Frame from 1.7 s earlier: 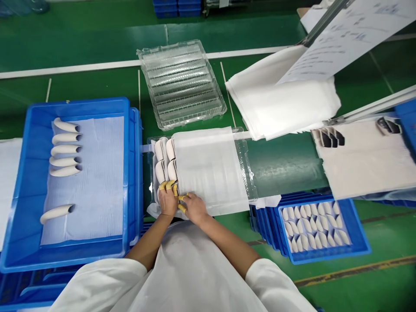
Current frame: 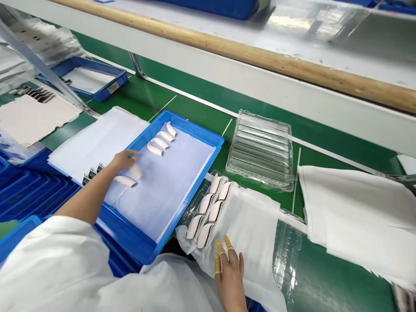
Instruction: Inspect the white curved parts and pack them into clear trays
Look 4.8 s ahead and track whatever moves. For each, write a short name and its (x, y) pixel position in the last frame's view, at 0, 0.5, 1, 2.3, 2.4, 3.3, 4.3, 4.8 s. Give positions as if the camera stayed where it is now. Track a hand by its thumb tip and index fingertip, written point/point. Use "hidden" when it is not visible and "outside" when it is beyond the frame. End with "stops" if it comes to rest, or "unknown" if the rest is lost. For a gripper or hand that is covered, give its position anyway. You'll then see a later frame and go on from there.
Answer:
white curved shell part: (131, 176) (100, 208) (219, 286) outside outside outside outside outside
white curved shell part: (125, 180) (128, 191) (222, 287) outside outside outside outside outside
right hand: (224, 263)/(214, 251) (222, 270)/(216, 251) outside/(225, 295) outside outside outside outside outside

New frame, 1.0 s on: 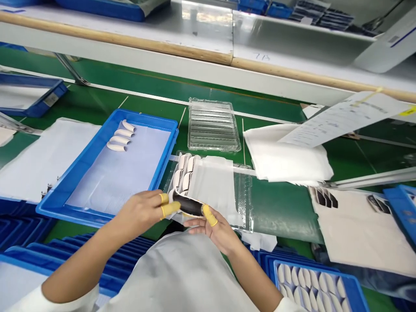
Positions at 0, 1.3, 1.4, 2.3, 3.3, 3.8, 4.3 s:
white curved shell part: (187, 206) (207, 235) (205, 233) (204, 235) (205, 235) (199, 234) (206, 238)
white curved shell part: (187, 204) (215, 229) (212, 229) (210, 232) (208, 234) (205, 232) (210, 228)
left hand: (166, 204)/(177, 206) (214, 206)/(211, 201) (214, 205)/(210, 199) (219, 210)/(204, 217) (194, 203)/(191, 198) (197, 201)/(202, 217) (198, 203)/(200, 193)
right hand: (204, 204)/(189, 206) (214, 257)/(219, 221) (208, 272)/(217, 221) (207, 271)/(211, 231) (224, 243)/(195, 249) (218, 250)/(194, 236) (223, 265)/(202, 234)

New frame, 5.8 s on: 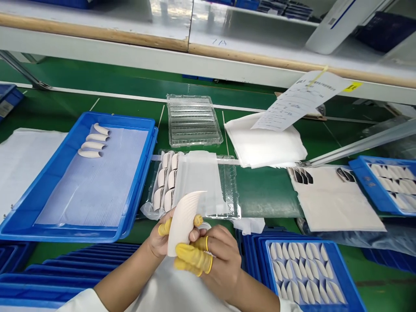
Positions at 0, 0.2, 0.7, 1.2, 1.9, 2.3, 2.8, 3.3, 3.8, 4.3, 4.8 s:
white curved shell part: (182, 224) (190, 205) (191, 197) (192, 167) (186, 166) (186, 165) (186, 163) (185, 162) stops
white curved shell part: (182, 224) (191, 205) (194, 194) (193, 167) (187, 166) (187, 165) (187, 164) (186, 163) stops
white curved shell part: (90, 153) (90, 153) (90, 153) (90, 153) (90, 153) (90, 153) (90, 153) (90, 153) (90, 153) (98, 153) (104, 153)
white curved shell part: (93, 146) (93, 146) (93, 146) (93, 146) (93, 146) (93, 146) (93, 146) (93, 146) (93, 146) (93, 146) (102, 138)
left hand: (170, 222)/(195, 219) (185, 209)/(184, 184) (180, 173)/(180, 173) (190, 153)/(189, 159) (189, 160)/(187, 156) (188, 156)/(186, 153) unknown
right hand: (190, 252)/(178, 242) (185, 232)/(198, 197) (204, 203)/(185, 196) (194, 180)/(190, 181) (193, 201)/(193, 195) (192, 200)/(193, 195) (191, 201)/(192, 195) (190, 201)/(192, 198) (192, 186)/(190, 185) (178, 167)/(180, 161) (185, 166)/(185, 161)

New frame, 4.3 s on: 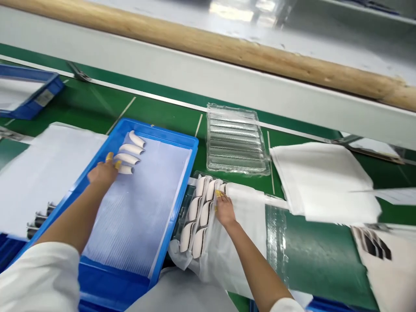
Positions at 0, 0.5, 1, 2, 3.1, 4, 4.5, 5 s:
white curved shell part: (126, 169) (129, 166) (175, 255) outside outside outside outside outside
white curved shell part: (127, 159) (131, 153) (199, 231) outside outside hidden hidden outside
right hand: (211, 203)/(213, 195) (221, 206)/(220, 197) (208, 237)/(202, 225) unknown

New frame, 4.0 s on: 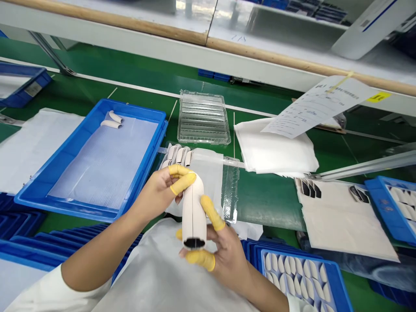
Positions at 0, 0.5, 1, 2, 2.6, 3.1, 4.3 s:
white curved shell part: (188, 214) (182, 201) (190, 198) (193, 193) (186, 210) (193, 194) (185, 173)
white curved shell part: (199, 212) (193, 202) (192, 198) (195, 193) (188, 210) (197, 195) (186, 174)
left hand: (198, 176)/(194, 181) (183, 166)/(185, 169) (175, 164)/(184, 169) (189, 189)/(188, 164) (168, 208)/(199, 212) (180, 184)/(182, 166) (189, 168)/(188, 168)
right hand: (188, 259)/(192, 200) (219, 215)/(183, 210) (204, 216)/(185, 211) (194, 216)/(201, 190) (188, 243)/(180, 230) (195, 212)/(186, 193) (179, 193)/(181, 191)

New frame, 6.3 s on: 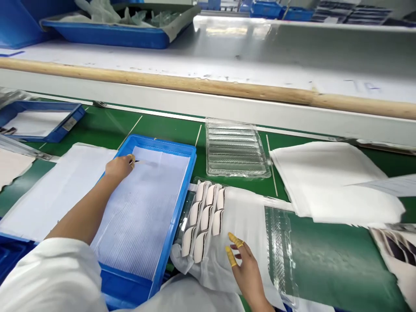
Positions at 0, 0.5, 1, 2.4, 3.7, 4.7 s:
white curved shell part: (127, 166) (225, 293) outside outside outside outside
white curved shell part: (133, 161) outside outside outside outside outside
left hand: (135, 162)/(136, 161) outside outside outside outside outside
right hand: (228, 248)/(227, 237) outside outside unknown

